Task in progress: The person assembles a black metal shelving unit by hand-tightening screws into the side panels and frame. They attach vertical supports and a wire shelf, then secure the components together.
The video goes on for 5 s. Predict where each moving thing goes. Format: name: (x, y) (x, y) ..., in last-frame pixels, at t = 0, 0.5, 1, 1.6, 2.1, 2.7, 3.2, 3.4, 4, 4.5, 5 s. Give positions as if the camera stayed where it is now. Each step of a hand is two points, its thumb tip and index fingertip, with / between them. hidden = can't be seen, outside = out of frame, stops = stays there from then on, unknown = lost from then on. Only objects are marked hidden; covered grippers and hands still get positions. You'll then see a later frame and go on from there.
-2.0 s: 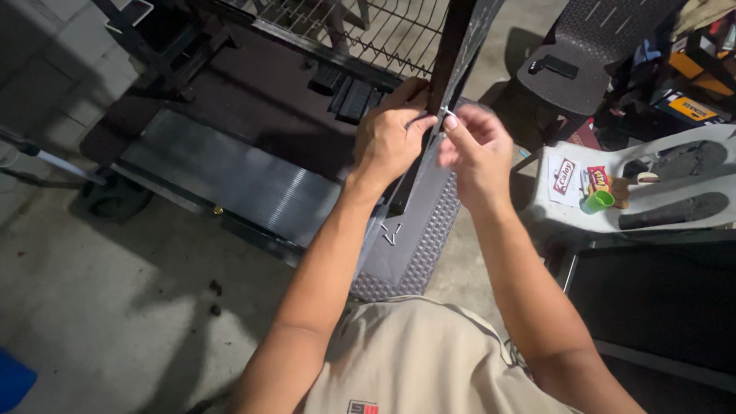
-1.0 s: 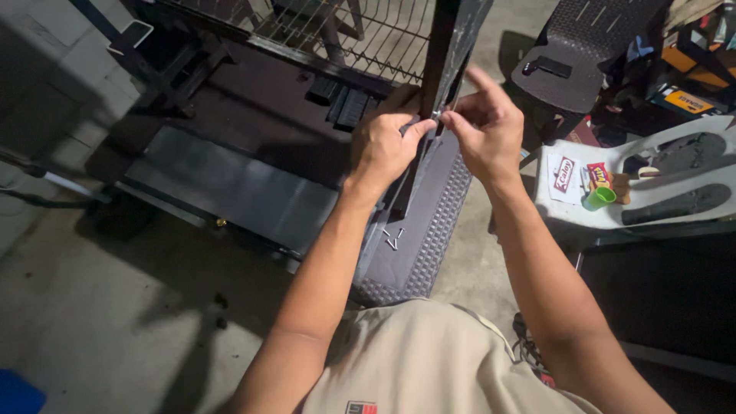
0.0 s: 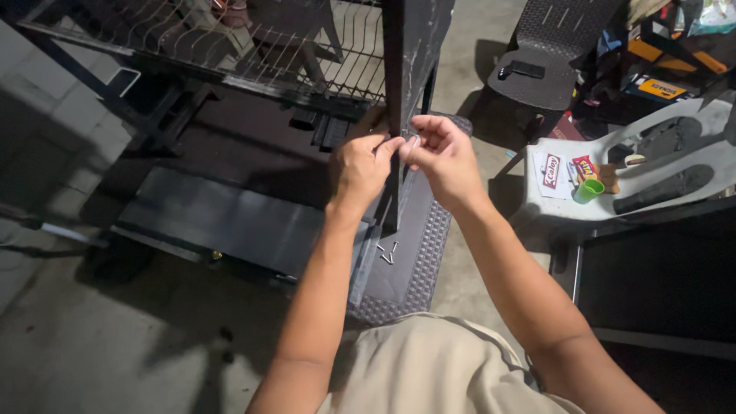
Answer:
silver screw: (406, 135) (403, 146) (405, 150) (405, 151) (407, 143) (408, 144) (411, 138) (411, 136) stops
small silver hex key: (414, 137) (411, 147) (413, 151) (413, 153) (415, 144) (416, 144) hidden hidden hidden hidden hidden
left hand: (399, 139)/(397, 133) (400, 153)/(397, 140) (401, 158)/(395, 148) (401, 158)/(397, 147) (402, 152)/(400, 134) (405, 149)/(400, 131) (406, 145)/(404, 129) (406, 144)/(404, 129) stops
right hand: (408, 148)/(413, 125) (411, 152)/(413, 143) (422, 155)/(411, 133) (414, 169)/(408, 165) (418, 150)/(417, 136) (418, 147)/(422, 140) (415, 134)/(416, 143) (413, 141)/(419, 133) (415, 138)/(420, 136) (417, 143)/(418, 137) (413, 136)/(415, 134)

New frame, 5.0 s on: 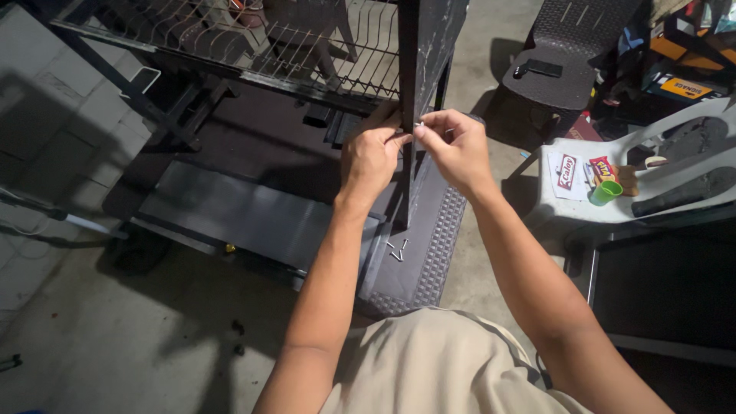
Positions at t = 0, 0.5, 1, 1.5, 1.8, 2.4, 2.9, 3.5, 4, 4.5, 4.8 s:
left hand: (407, 135)/(405, 130) (408, 133)/(408, 116) (410, 135)/(410, 115) (412, 136)/(411, 118) (416, 132)/(416, 120) (418, 131)/(416, 124) (420, 130)/(418, 125) (420, 131)/(420, 119) (421, 132)/(420, 118) (424, 133)/(421, 123) (423, 132)/(423, 126)
right hand: (419, 128)/(421, 127) (420, 128)/(422, 133) (425, 124)/(427, 136) (422, 126)/(425, 137) (427, 129)/(429, 127) (433, 120)/(430, 128) (431, 119)/(431, 126) (429, 128)/(436, 121) (429, 128)/(435, 119) (431, 131)/(438, 121) (436, 123)/(435, 125)

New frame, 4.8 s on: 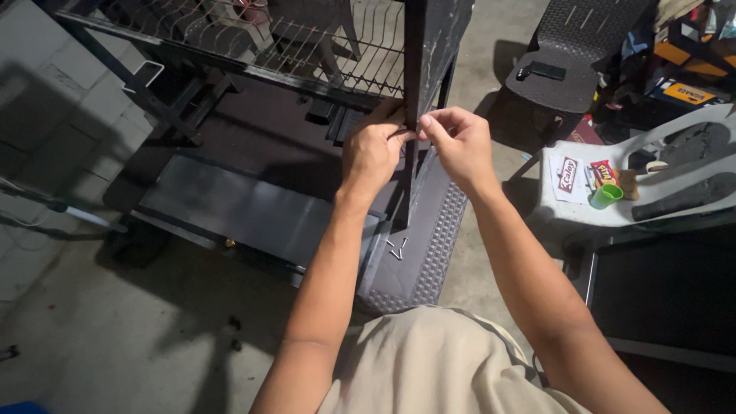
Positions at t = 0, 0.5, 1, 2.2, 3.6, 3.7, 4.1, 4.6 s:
silver screw: (420, 124) (427, 122) (441, 142) (413, 222) hidden hidden hidden hidden
small silver hex key: hidden hidden hidden hidden (462, 153) (470, 134) (463, 33) outside
left hand: (411, 129)/(411, 123) (414, 132)/(411, 115) (413, 123)/(397, 110) (409, 250)/(407, 246) (462, 158)/(457, 151) (462, 152)/(456, 144) (462, 90)/(448, 74) (494, 10)/outside
right hand: (423, 120)/(423, 122) (435, 125)/(439, 120) (450, 145)/(455, 142) (414, 224)/(417, 219) (466, 147)/(467, 149) (470, 134)/(471, 136) (465, 34)/(468, 40) outside

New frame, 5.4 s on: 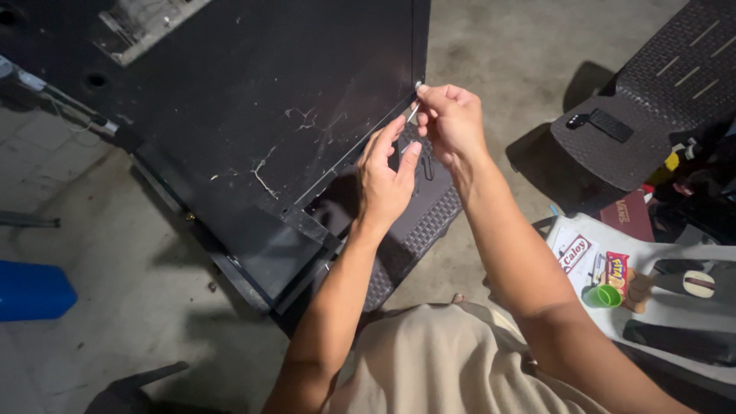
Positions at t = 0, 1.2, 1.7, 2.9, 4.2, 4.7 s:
silver screw: (419, 85) (423, 94) (432, 76) (409, 74) (416, 69) (416, 69)
small silver hex key: (414, 110) (433, 99) (458, 69) (428, 72) (437, 67) (441, 62)
left hand: (417, 145)/(402, 116) (418, 149)/(405, 118) (408, 145)/(382, 135) (395, 119)/(389, 114) (397, 119)/(392, 116) (402, 121)/(397, 116)
right hand: (422, 88)/(429, 102) (438, 97)/(441, 104) (448, 70)/(464, 64) (432, 83)/(420, 74) (446, 76)/(443, 71) (441, 64)/(448, 44)

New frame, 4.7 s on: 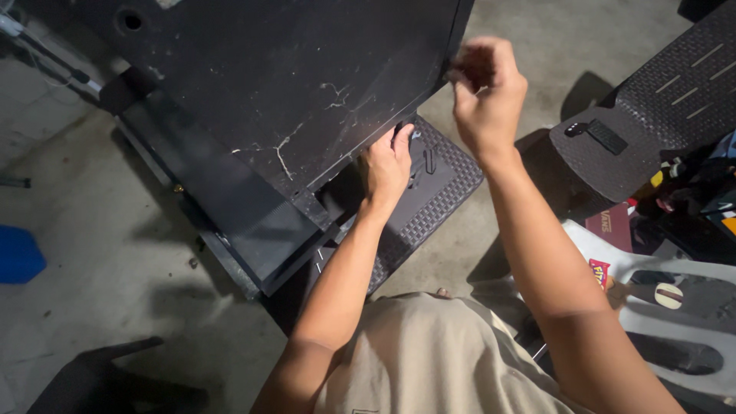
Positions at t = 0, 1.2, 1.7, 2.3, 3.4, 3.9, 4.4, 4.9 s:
small silver hex key: (454, 69) (458, 85) (471, 62) (459, 74) (470, 75) (464, 80) (459, 85) (461, 86)
right hand: (454, 70)/(462, 51) (470, 82)/(470, 70) (465, 65)/(478, 44) (433, 97)/(445, 73) (471, 71)/(466, 53) (455, 77)/(457, 66) (442, 109)/(442, 90) (463, 80)/(465, 78)

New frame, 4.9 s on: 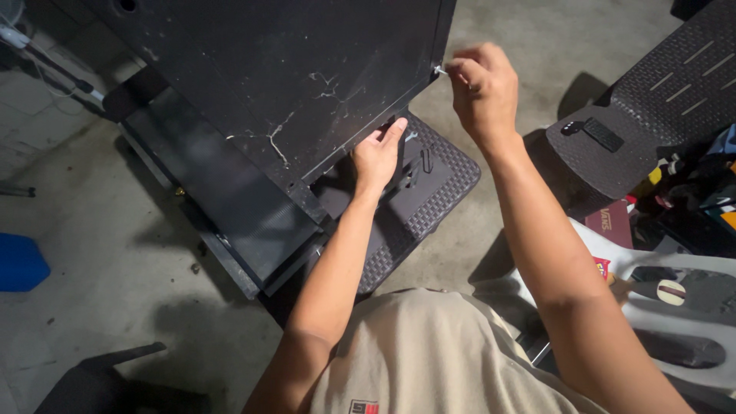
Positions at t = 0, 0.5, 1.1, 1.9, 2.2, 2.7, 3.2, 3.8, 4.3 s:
silver screw: (437, 69) (439, 74) hidden hidden hidden (450, 57) (450, 70) (458, 65) (460, 68)
small silver hex key: (445, 74) (446, 79) (410, 181) (391, 216) (417, 255) stops
left hand: (401, 122)/(394, 118) (405, 126)/(397, 123) (392, 110)/(387, 112) (386, 115)/(378, 120) (392, 102)/(385, 121) (413, 116)/(406, 112) (413, 130)/(404, 123) (418, 132)/(405, 124) (421, 130)/(409, 122)
right hand: (451, 70)/(452, 68) (455, 78)/(455, 76) (413, 177)/(417, 176) (395, 211)/(395, 209) (417, 137)/(417, 139) (451, 56)/(451, 62) (448, 71)/(455, 65) (455, 68)/(460, 73) (460, 68)/(465, 67)

